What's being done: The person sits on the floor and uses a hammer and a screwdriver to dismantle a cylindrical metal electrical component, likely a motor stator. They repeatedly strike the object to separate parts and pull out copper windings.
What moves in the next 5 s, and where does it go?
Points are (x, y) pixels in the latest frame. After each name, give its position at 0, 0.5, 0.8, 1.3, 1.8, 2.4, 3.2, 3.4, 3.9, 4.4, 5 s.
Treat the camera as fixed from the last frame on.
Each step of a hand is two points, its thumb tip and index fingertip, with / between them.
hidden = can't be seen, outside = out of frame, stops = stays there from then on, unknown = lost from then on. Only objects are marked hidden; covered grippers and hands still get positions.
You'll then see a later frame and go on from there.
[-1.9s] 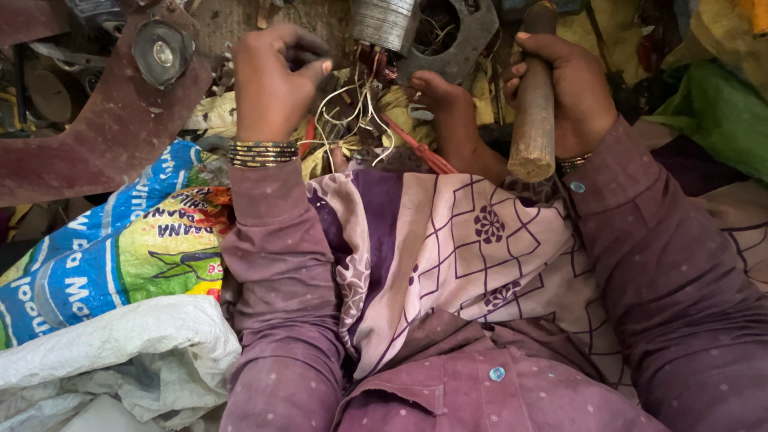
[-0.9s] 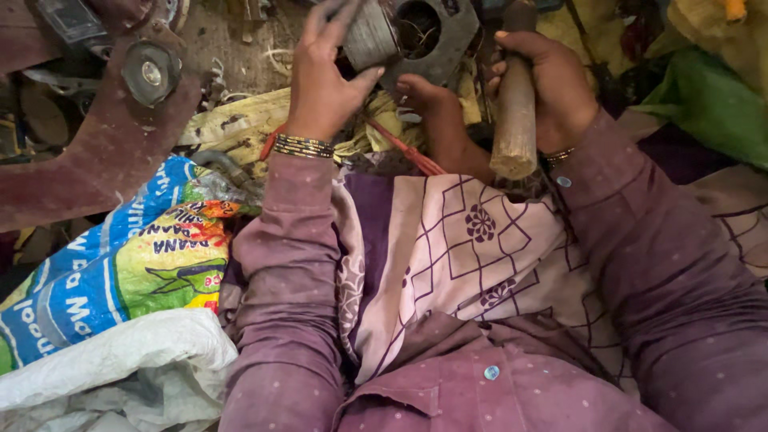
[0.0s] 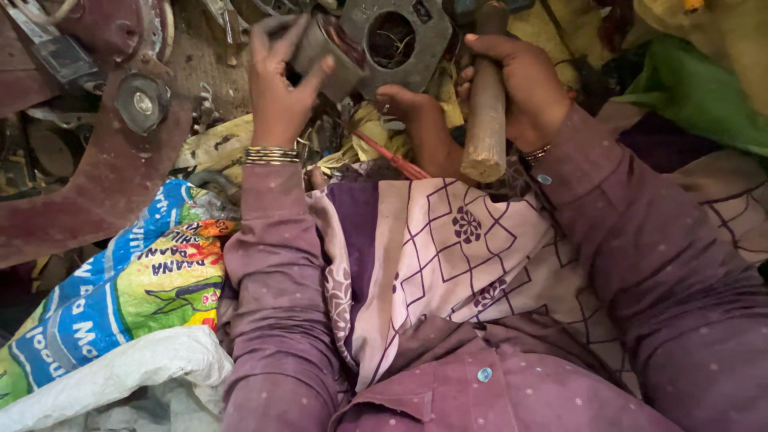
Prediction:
metal motor stator with copper windings: (328, 56) (354, 56) (350, 51) (349, 51) (330, 56) (337, 53) (338, 56) (329, 59) (338, 49) (339, 53) (329, 63)
hammer with wooden handle: (487, 84) (495, 90) (501, 86) (490, 103) (449, 100) (455, 99) (484, 84) (427, 109) (418, 105) (426, 111) (418, 101)
left hand: (334, 60)/(306, 15) (369, 95)/(324, 15) (370, 92)/(319, 19) (365, 89)/(320, 15) (349, 95)/(306, 21) (360, 88)/(321, 10) (362, 95)/(326, 12) (358, 92)/(323, 4) (363, 92)/(333, 3) (363, 102)/(336, 14) (353, 98)/(321, 10)
right hand: (472, 36)/(470, 57) (467, 35)/(472, 49) (508, 10)/(499, 4) (480, 50)/(475, 28) (431, 64)/(427, 48) (445, 51)/(437, 46) (488, 26)/(485, 1) (409, 66)/(412, 50) (407, 80)/(415, 48) (416, 85)/(424, 61) (403, 76)/(412, 52)

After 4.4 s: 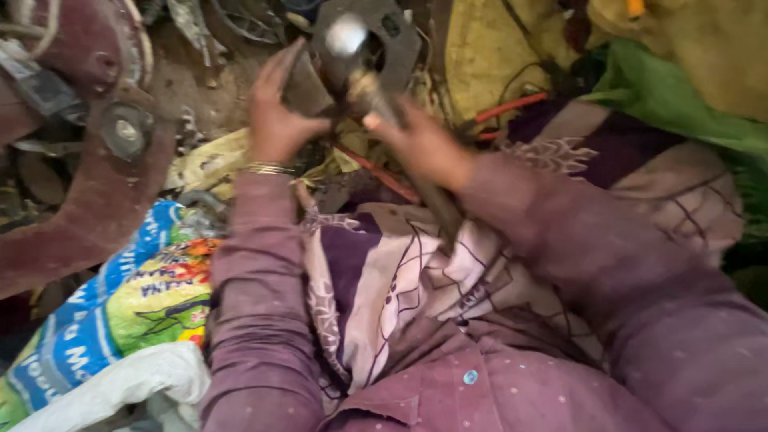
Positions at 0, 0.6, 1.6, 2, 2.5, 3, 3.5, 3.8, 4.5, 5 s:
metal motor stator with copper windings: (307, 84) (299, 94) (294, 92) (300, 99) (286, 93) (299, 95) (301, 94) (296, 93) (296, 118) (309, 87)
hammer with wooden handle: (394, 132) (386, 123) (437, 106) (455, 83) (438, 93) (399, 113) (382, 120) (482, 122) (460, 97) (460, 102)
left hand: (336, 127)/(302, 49) (326, 125)/(288, 46) (324, 107)/(259, 61) (326, 110)/(264, 60) (322, 106)/(252, 55) (330, 112)/(266, 59) (332, 118)/(267, 62) (325, 112)/(258, 60) (307, 146)/(271, 62) (339, 118)/(260, 50)
right hand: (380, 109)/(387, 86) (369, 101)/(378, 78) (403, 132)/(405, 93) (451, 106)/(444, 73) (434, 103)/(425, 70) (412, 122)/(400, 95) (385, 126)/(375, 100) (415, 138)/(403, 117) (464, 26)/(449, 57) (460, 34)/(446, 60)

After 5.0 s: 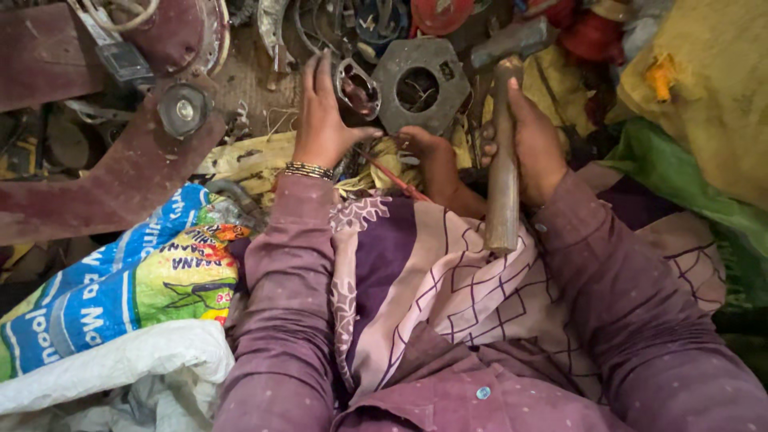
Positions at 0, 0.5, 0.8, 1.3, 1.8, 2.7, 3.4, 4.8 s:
metal motor stator with copper windings: (356, 92) (361, 83) (369, 92) (338, 85) (344, 96) (369, 114) (391, 125) outside
hammer with wooden handle: (506, 138) (499, 126) (495, 129) (470, 144) (464, 101) stops
left hand: (375, 128)/(322, 48) (368, 122)/(335, 69) (376, 140)/(336, 51) (361, 106)/(314, 56) (311, 109)/(321, 70) (351, 105)/(372, 96) (381, 108)/(363, 75) outside
right hand: (518, 78)/(496, 98) (501, 80)/(486, 91) (478, 93)/(486, 84) (452, 116)/(470, 86) (400, 176)/(423, 101) (392, 168)/(394, 144) (384, 174)/(402, 154) outside

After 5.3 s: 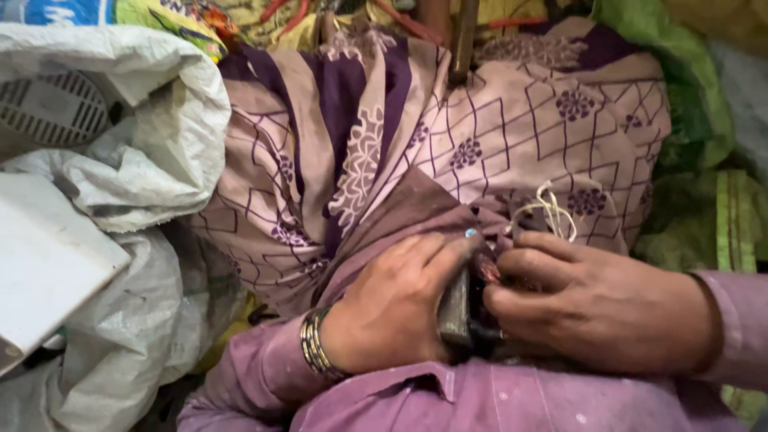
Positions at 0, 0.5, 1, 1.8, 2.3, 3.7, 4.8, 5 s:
metal motor stator with copper windings: (463, 304) (456, 298) (418, 274) (403, 271) (417, 289) (424, 277) (378, 259) (370, 271)
left hand: (456, 342)/(474, 235) (455, 332)/(454, 233) (428, 325)/(433, 226) (418, 323)/(406, 236) (438, 348)/(421, 256) (431, 309)/(436, 236) (373, 238)/(419, 199) (381, 254)/(414, 191)
right hand: (529, 355)/(511, 327) (542, 339)/(505, 324) (501, 299)/(476, 280) (462, 314)/(436, 236) (459, 327)/(446, 278) (475, 279)/(480, 256) (448, 256)/(397, 243) (441, 272)/(419, 259)

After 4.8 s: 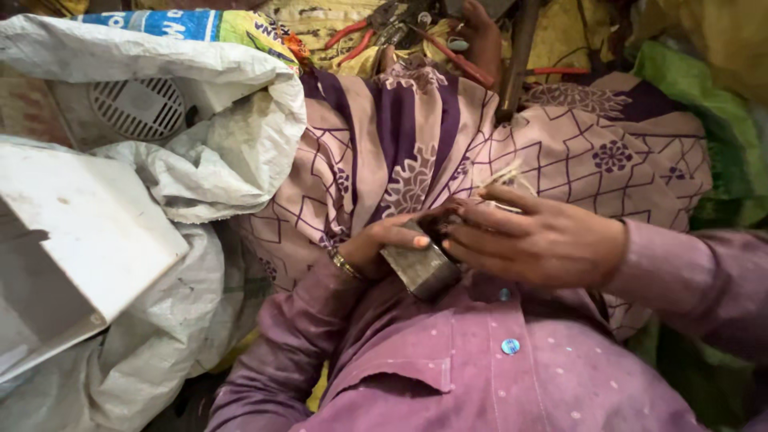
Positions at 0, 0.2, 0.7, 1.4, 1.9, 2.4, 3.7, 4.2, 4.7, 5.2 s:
metal motor stator with copper windings: (422, 260) (416, 269) (457, 276) (469, 276) (462, 251) (463, 263) (390, 25) (366, 21) (374, 17) (385, 27)
left hand: (421, 241)/(460, 215) (432, 253)/(460, 206) (465, 318)/(476, 216) (476, 311)/(484, 219) (474, 295)/(471, 234) (479, 302)/(484, 216) outside outside (336, 2)/outside (355, 16)/outside
right hand: (491, 263)/(447, 244) (484, 275)/(466, 260) (466, 308)/(473, 272) (525, 312)/(503, 298) (491, 287)/(496, 258) (513, 294)/(508, 281) (413, 76)/(446, 25) (462, 40)/(482, 25) (375, 50)/(394, 42) (409, 49)/(419, 36)

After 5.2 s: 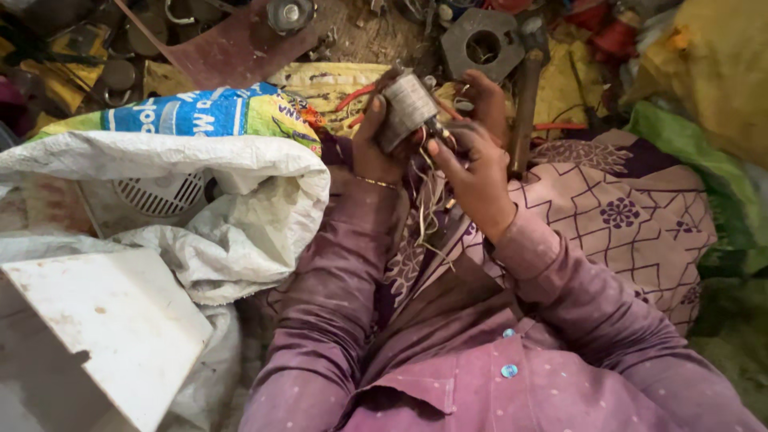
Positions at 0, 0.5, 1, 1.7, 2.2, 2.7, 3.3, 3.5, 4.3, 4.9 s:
metal motor stator with copper windings: (406, 110) (408, 111) (416, 119) (407, 117) (418, 141) (426, 137) (453, 173) (465, 190) (308, 119) (456, 162)
red-handled screwdriver: (449, 109) (449, 109) (449, 109) (449, 109) (449, 109) (449, 109) (449, 109) (449, 109) (449, 109) (463, 87)
left hand: (374, 98)/(399, 77) (365, 100)/(407, 90) (381, 113)/(424, 97) (401, 103)/(401, 93) (397, 153)/(425, 76) (431, 155)/(422, 79) (464, 213)/(455, 114) (473, 224)/(473, 134) (291, 155)/(307, 97) (466, 209)/(464, 120)
right hand: (433, 137)/(442, 123) (436, 161)/(437, 146) (420, 169)/(428, 155) (405, 154)/(419, 149) (469, 171)/(468, 149) (441, 174)/(450, 143) (450, 183)/(449, 159) (454, 185)/(453, 159) (531, 133)/(544, 124) (531, 124)/(535, 127)

